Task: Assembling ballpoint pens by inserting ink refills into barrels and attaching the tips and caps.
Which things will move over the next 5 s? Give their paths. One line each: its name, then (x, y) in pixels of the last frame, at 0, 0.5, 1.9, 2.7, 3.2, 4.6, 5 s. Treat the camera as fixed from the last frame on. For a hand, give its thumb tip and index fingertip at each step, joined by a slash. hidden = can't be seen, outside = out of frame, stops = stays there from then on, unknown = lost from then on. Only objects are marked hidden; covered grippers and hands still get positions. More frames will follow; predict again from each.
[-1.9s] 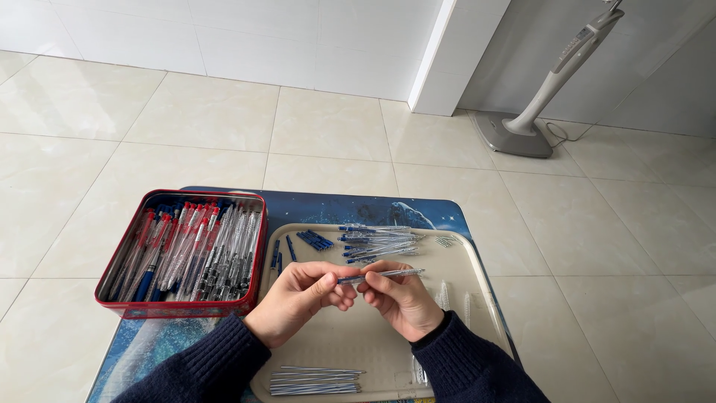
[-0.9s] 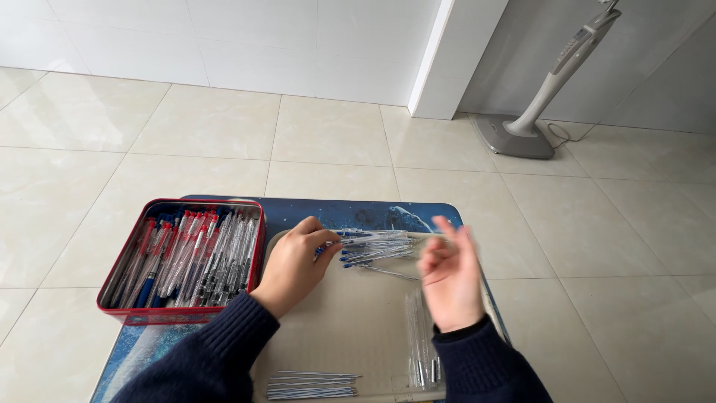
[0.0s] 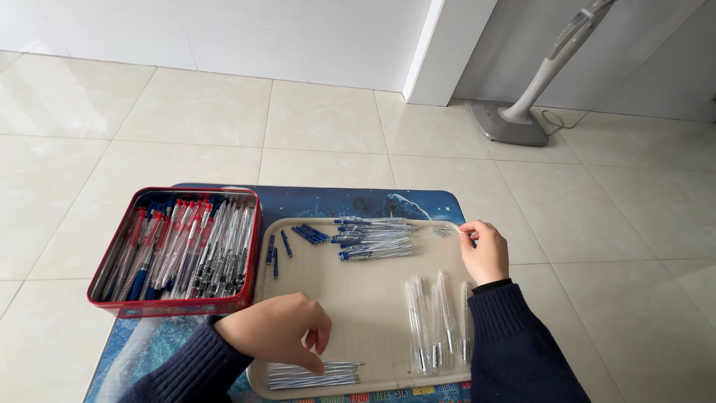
clear pen barrel: (465, 321) (465, 321) (465, 321) (465, 321) (465, 321) (400, 249) (398, 253)
thin ink refill: hidden hidden (354, 325) (356, 326) (354, 328) (336, 281) (372, 266)
small metal pen spring: hidden (454, 231) (391, 280) (391, 283) (379, 302) hidden hidden
left hand: (324, 370)/(316, 356) (324, 374)/(315, 366) (343, 343)/(341, 343) (342, 344)/(340, 343) (348, 341)/(358, 336) (332, 284)/(333, 298) (331, 289)/(337, 298)
right hand: (465, 236)/(459, 234) (457, 234)/(452, 231) (390, 287)/(383, 295) (388, 292)/(381, 299) (371, 312)/(367, 315) (400, 248)/(391, 246) (389, 259)/(386, 257)

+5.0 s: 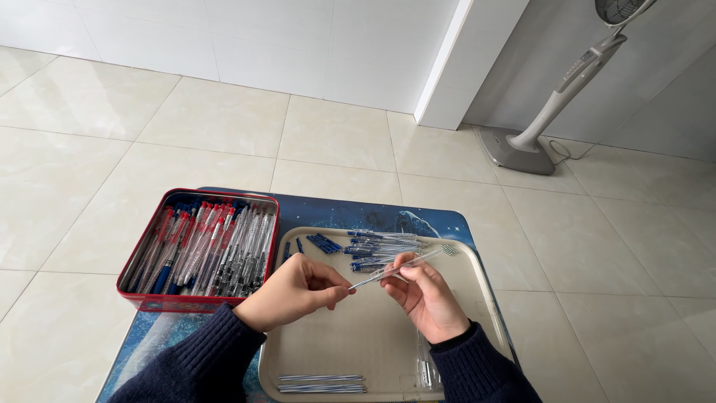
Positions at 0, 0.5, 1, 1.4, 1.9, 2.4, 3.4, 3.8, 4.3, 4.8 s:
clear pen barrel: (412, 262) (411, 258) (415, 261) (417, 263) (411, 266) (404, 265) (400, 279) (401, 277) (397, 278) (394, 281)
thin ink refill: (386, 273) (410, 258) (414, 262) (416, 263) (413, 266) (405, 265) (405, 277) (406, 275) (403, 277) (399, 279)
blue pen clicker cap: hidden hidden hidden hidden (334, 278) (348, 254) (372, 288) stops
left hand: (347, 292)/(352, 301) (332, 254)/(334, 249) (303, 271)/(304, 282) (306, 284)/(313, 290) (321, 287)/(323, 282) (334, 253)/(339, 257) (360, 291)/(367, 261) (365, 297)/(376, 281) (360, 289)/(375, 282) (357, 287)/(376, 281)
right hand: (401, 269)/(398, 267) (416, 260)/(411, 254) (415, 263)/(411, 256) (411, 262)/(406, 255) (404, 265)/(398, 258) (401, 265)/(393, 260) (388, 283)/(380, 279) (387, 275)/(386, 276) (387, 283)/(382, 276) (387, 283)/(382, 276)

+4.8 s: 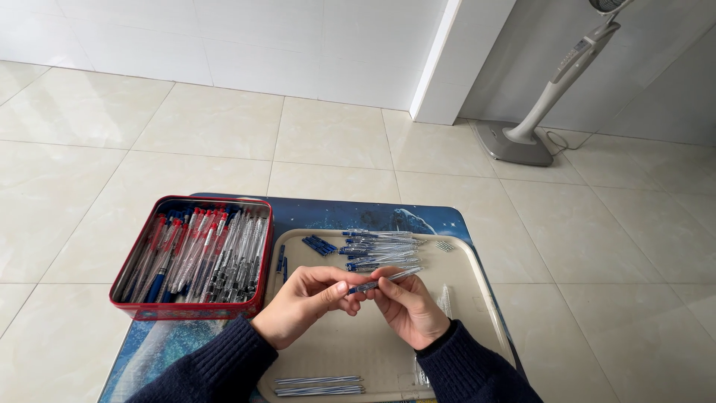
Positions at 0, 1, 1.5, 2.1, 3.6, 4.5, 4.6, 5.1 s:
clear pen barrel: (386, 280) (394, 276) (395, 274) (386, 250) hidden hidden hidden hidden
thin ink refill: hidden hidden hidden hidden hidden (326, 381) (326, 375) (341, 342)
small metal pen spring: hidden hidden hidden hidden (451, 245) (378, 300) (379, 297) (378, 303)
left hand: (348, 287)/(368, 281) (353, 282)/(365, 278) (358, 292)/(363, 289) (351, 250)/(343, 252) (331, 389)/(321, 379) (328, 384)/(321, 380) (330, 374)/(323, 374) (348, 337)/(339, 345)
right hand: (380, 282)/(375, 275) (382, 279)/(373, 275) (379, 282)/(372, 278) (406, 262)/(397, 249) (455, 247)/(454, 247) (373, 304)/(367, 309) (377, 300)/(367, 307) (382, 298)/(374, 308)

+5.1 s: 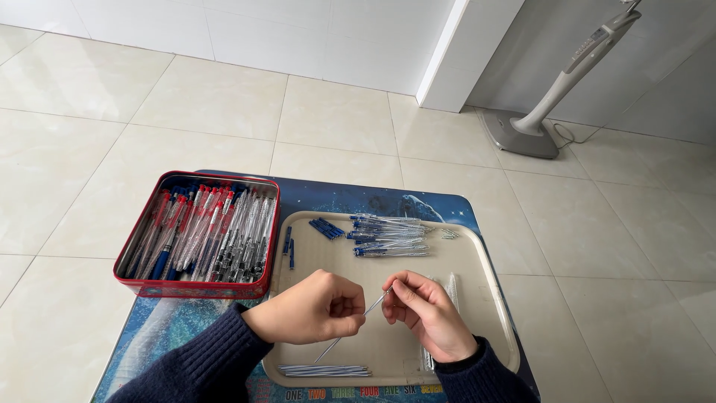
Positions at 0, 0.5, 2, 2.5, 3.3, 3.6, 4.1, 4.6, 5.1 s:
thin ink refill: (351, 327) (351, 326) (346, 306) (343, 305) (352, 303) (405, 242) (429, 238) (420, 240) (409, 244)
clear pen barrel: hidden hidden (462, 240) (406, 246) (390, 258) (421, 236) (429, 238) (420, 240) (407, 244)
blue pen clicker cap: (292, 257) (292, 257) (292, 257) (292, 257) (292, 257) (304, 258) (320, 260) (334, 261) (358, 256)
small metal pen spring: (389, 289) (386, 295) (372, 276) (370, 275) hidden hidden hidden hidden hidden
left hand: (360, 322)/(350, 330) (364, 320)/(351, 328) (358, 295)/(346, 307) (359, 293)/(347, 305) (358, 264)/(363, 288) (299, 246)/(311, 242) (288, 256)/(290, 265) (322, 271)/(312, 280) (345, 265)/(345, 265)
right hand: (394, 284)/(385, 294) (389, 290)/(380, 298) (451, 248)/(436, 246) (408, 240)/(393, 242) (391, 250)/(381, 259) (429, 233)/(425, 233) (439, 233)/(431, 228) (419, 237)/(410, 237) (407, 241)/(398, 239)

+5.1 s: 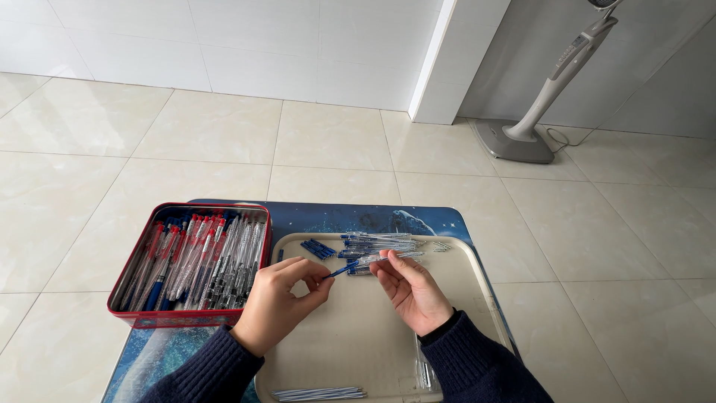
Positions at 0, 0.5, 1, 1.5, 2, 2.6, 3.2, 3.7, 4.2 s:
thin ink refill: (394, 257) (386, 268) (385, 274) (387, 274) (385, 272) (384, 273) (390, 271) (383, 251) hidden
clear pen barrel: (392, 257) (382, 270) (380, 277) (382, 277) (380, 275) (380, 275) (385, 275) (380, 251) hidden
blue pen clicker cap: (338, 272) (350, 282) (350, 292) (357, 290) (355, 287) (354, 287) (359, 289) (347, 254) hidden
left hand: (328, 282)/(327, 282) (342, 294)/(337, 290) (349, 312)/(355, 292) (345, 302)/(357, 289) (346, 299)/(356, 285) (343, 293)/(357, 282) (345, 295)/(358, 278) (332, 273)/(348, 273) (346, 371)/(338, 359)
right hand: (392, 254)/(383, 253) (373, 273)/(365, 274) (365, 281)/(365, 279) (372, 281)/(369, 279) (369, 280)/(363, 274) (370, 280)/(368, 274) (374, 276)/(378, 275) (393, 249)/(378, 254) (424, 250)/(416, 248)

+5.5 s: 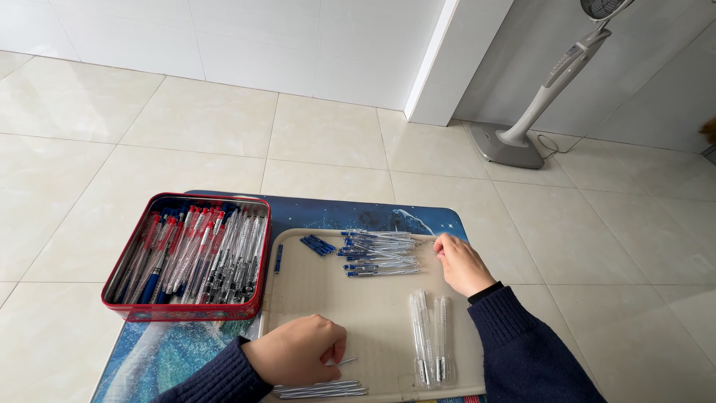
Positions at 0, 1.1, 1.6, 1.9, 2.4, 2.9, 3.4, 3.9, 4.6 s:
thin ink refill: (324, 367) (338, 323) (338, 326) (340, 325) (340, 320) (341, 319) (326, 315) (328, 316) (365, 274)
clear pen barrel: hidden hidden hidden hidden (449, 328) (451, 321) (404, 254) (387, 262) (390, 259)
small metal pen spring: (436, 247) (369, 285) (367, 290) (370, 288) (368, 297) (368, 296) (357, 291) hidden hidden
left hand: (334, 375)/(332, 366) (354, 311)/(373, 285) (353, 313)/(373, 288) (357, 314)/(373, 293) (358, 314)/(360, 317) (359, 312)/(362, 315) (351, 301)/(351, 310) (353, 301)/(354, 311) (326, 259)/(339, 271)
right hand: (444, 254)/(440, 254) (374, 284)/(367, 280) (370, 288)/(369, 285) (368, 290)/(370, 291) (443, 327)/(449, 335) (453, 338)/(460, 342) (397, 254)/(396, 247) (382, 264)/(374, 254) (389, 264)/(379, 263)

